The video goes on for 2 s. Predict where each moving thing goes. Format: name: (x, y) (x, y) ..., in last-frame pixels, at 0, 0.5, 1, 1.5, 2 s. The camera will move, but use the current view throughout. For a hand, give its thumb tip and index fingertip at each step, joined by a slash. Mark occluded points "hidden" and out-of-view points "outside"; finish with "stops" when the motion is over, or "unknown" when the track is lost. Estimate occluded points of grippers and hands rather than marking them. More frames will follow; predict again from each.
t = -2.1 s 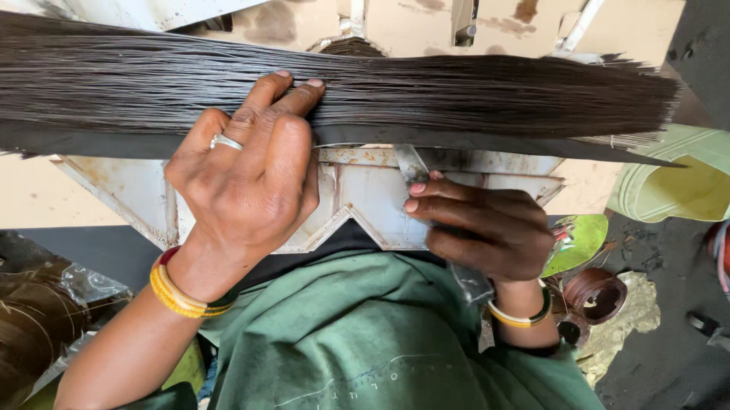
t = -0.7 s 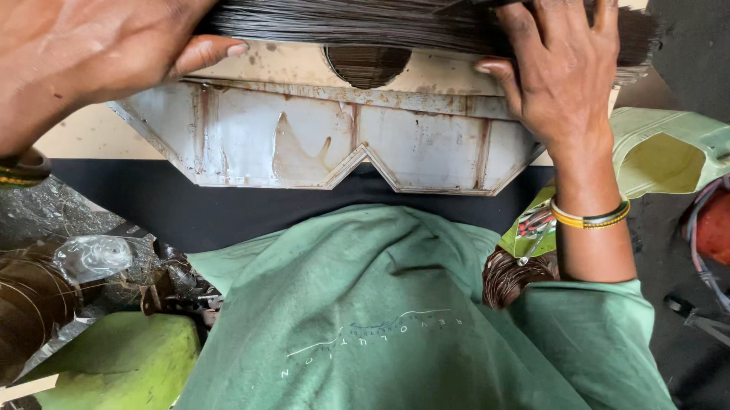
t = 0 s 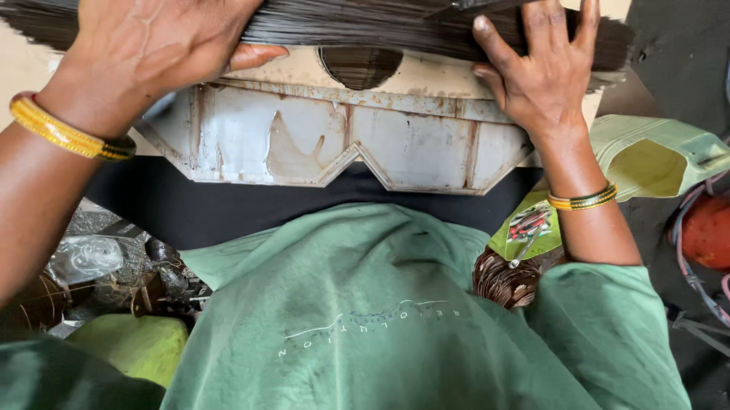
left hand: (246, 49)/outside (278, 76)/(241, 14) (249, 96)/(218, 34) (247, 92)/(221, 13) (281, 108)/(258, 29)
right hand: (481, 72)/(484, 24) (461, 64)/(530, 6) (462, 78)/(490, 13) (515, 58)/outside unknown

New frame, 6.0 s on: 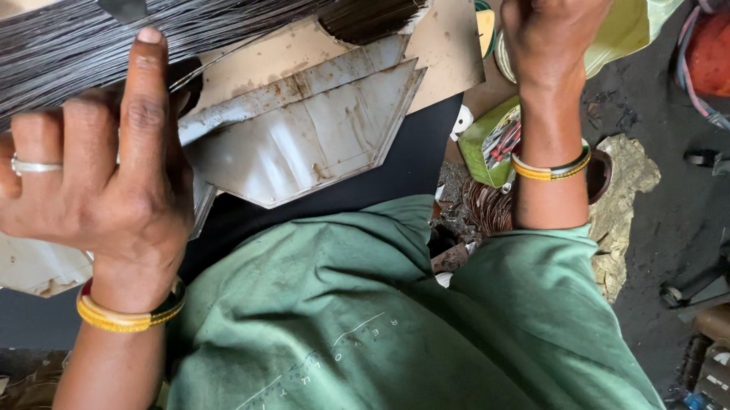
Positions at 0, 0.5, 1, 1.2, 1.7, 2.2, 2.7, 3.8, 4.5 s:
thin steel lamination sheet: (200, 71) (211, 85) (288, 23) (254, 60) (261, 42) (267, 38) (278, 21) (52, 108) hidden
left hand: (127, 117)/(136, 50) (160, 126)/(153, 82) (221, 43)/outside (197, 66)/(209, 26) (225, 64)/(223, 11) (241, 54)/(230, 13) (236, 57)/outside (242, 33)/(237, 27) (66, 126)/(72, 139)

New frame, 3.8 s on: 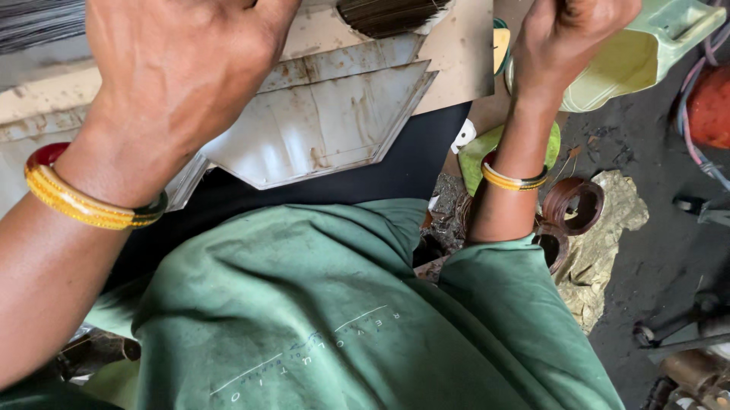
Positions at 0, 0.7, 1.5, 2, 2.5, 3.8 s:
stack of notched steel plates: (279, 125) (279, 125) (279, 125) (279, 125) (279, 125) (262, 94)
left hand: (258, 13)/(254, 7) (68, 79)/(72, 92) (45, 47)/(52, 22) unknown

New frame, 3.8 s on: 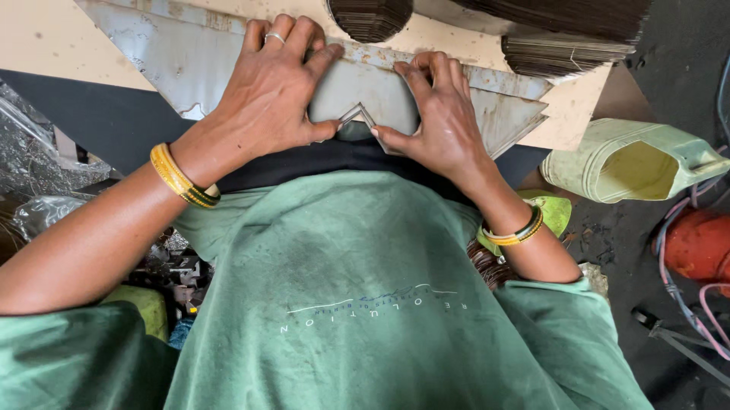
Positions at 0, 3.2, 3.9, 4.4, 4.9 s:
left hand: (335, 129)/(333, 48) outside unknown
right hand: (380, 131)/(404, 63) (454, 18)/(463, 13) (481, 43)/(515, 3) (494, 67)/(500, 14) (453, 76)/(487, 18)

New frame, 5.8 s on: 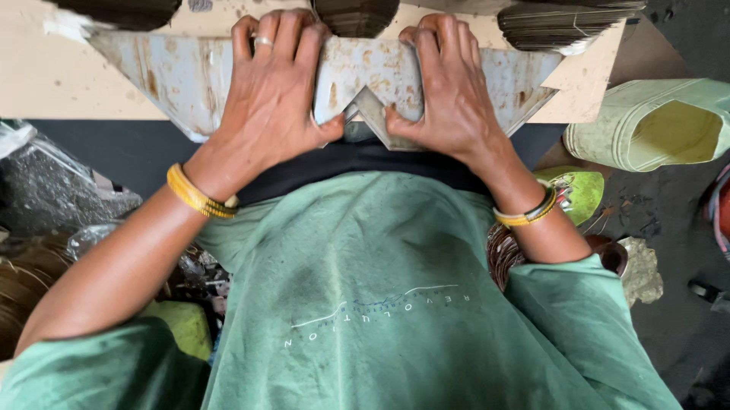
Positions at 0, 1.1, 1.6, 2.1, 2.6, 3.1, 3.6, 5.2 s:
stack of notched steel plates: (365, 74) (367, 94) stops
thin steel lamination sheet: hidden (396, 6) outside (346, 9) outside hidden hidden hidden
left hand: (345, 123)/(318, 36) (336, 38)/(345, 20) (358, 34)/(373, 13) outside outside outside (272, 14)/outside unknown

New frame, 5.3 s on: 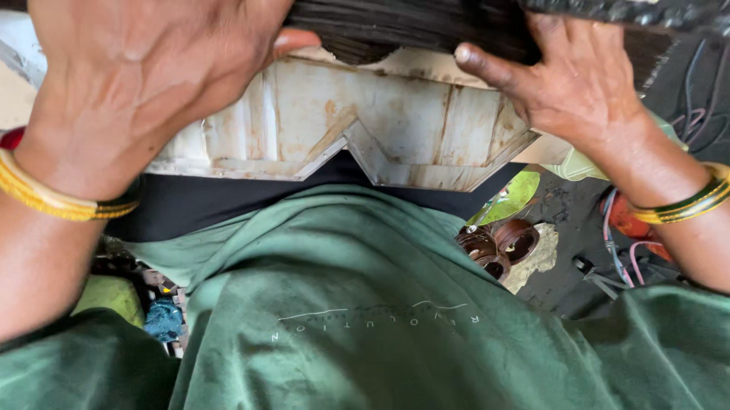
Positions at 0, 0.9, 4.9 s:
left hand: (267, 59)/outside (301, 103)/(319, 39) unknown
right hand: (497, 73)/(468, 54) (468, 71)/(470, 35) (485, 82)/(522, 56)

